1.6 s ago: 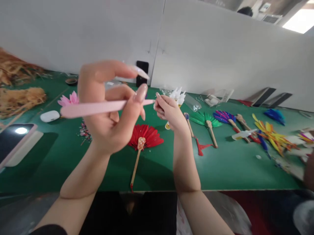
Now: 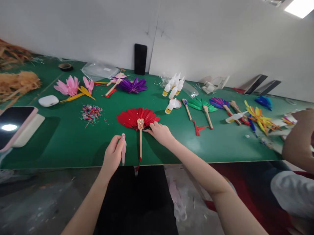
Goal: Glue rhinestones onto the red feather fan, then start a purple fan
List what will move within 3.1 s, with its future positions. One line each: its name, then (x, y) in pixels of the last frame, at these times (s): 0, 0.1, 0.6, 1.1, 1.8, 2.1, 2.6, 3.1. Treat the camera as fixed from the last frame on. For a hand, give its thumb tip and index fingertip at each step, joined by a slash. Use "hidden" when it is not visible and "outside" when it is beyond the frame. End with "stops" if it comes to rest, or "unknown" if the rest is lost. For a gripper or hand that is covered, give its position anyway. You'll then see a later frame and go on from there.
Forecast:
pink tweezers: (124, 150) (125, 151) (123, 154) (131, 132) (148, 120) (151, 119) (152, 117) (151, 116)
left hand: (124, 136)/(124, 146) (126, 138)/(125, 147) (124, 141)/(124, 148) (133, 127)/(126, 127) (154, 120)/(155, 119) (155, 119)/(155, 119) (156, 120)/(156, 120) (156, 117)/(156, 117)
right hand: (144, 131)/(151, 129) (144, 131)/(151, 129) (147, 132)/(151, 132) (164, 122)/(167, 132) (167, 122)/(172, 131) (166, 122)/(171, 131) stops

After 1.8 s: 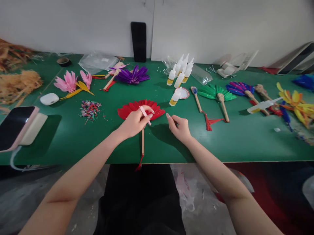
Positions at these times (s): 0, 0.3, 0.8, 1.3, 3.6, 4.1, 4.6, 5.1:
pink tweezers: (145, 116) (149, 114) (151, 112) (148, 111) hidden hidden outside (54, 95)

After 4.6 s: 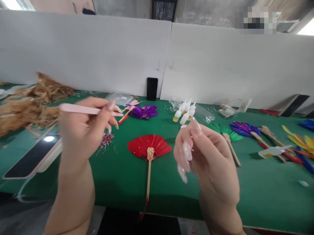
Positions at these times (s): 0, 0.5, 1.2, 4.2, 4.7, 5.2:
pink tweezers: (91, 110) (89, 135) (95, 144) hidden hidden hidden
left hand: (112, 115)/(114, 112) (102, 132)/(102, 138) (106, 135)/(108, 143) unknown
right hand: (191, 127)/(190, 153) (176, 135)/(174, 163) (121, 169)/(122, 179) (122, 130)/(127, 143) (99, 143)/(99, 139) (103, 141)/(104, 162)

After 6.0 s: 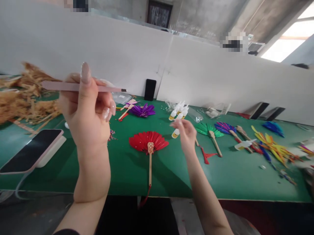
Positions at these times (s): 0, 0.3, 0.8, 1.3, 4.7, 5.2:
pink tweezers: (83, 87) (125, 94) (158, 111) (159, 114) hidden (159, 113)
white glue bottle with yellow label: (176, 133) (179, 131) (196, 127) (212, 129) (194, 119) (183, 129)
left hand: (86, 73)/(103, 91) (133, 84)/(141, 99) (161, 101)/(169, 113) (161, 106)/(164, 116) unknown
right hand: (179, 122)/(175, 122) (174, 135)/(184, 130) (182, 126)/(186, 124) (204, 142)/(206, 130) (186, 127)/(183, 140) (174, 126)/(177, 127)

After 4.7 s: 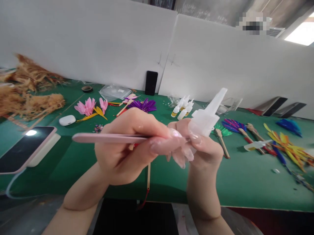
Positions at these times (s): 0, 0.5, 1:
pink tweezers: hidden (150, 116) (158, 124)
white glue bottle with yellow label: (203, 122) (186, 128) hidden
right hand: (192, 141)/(186, 160) (176, 125)/(179, 126) unknown

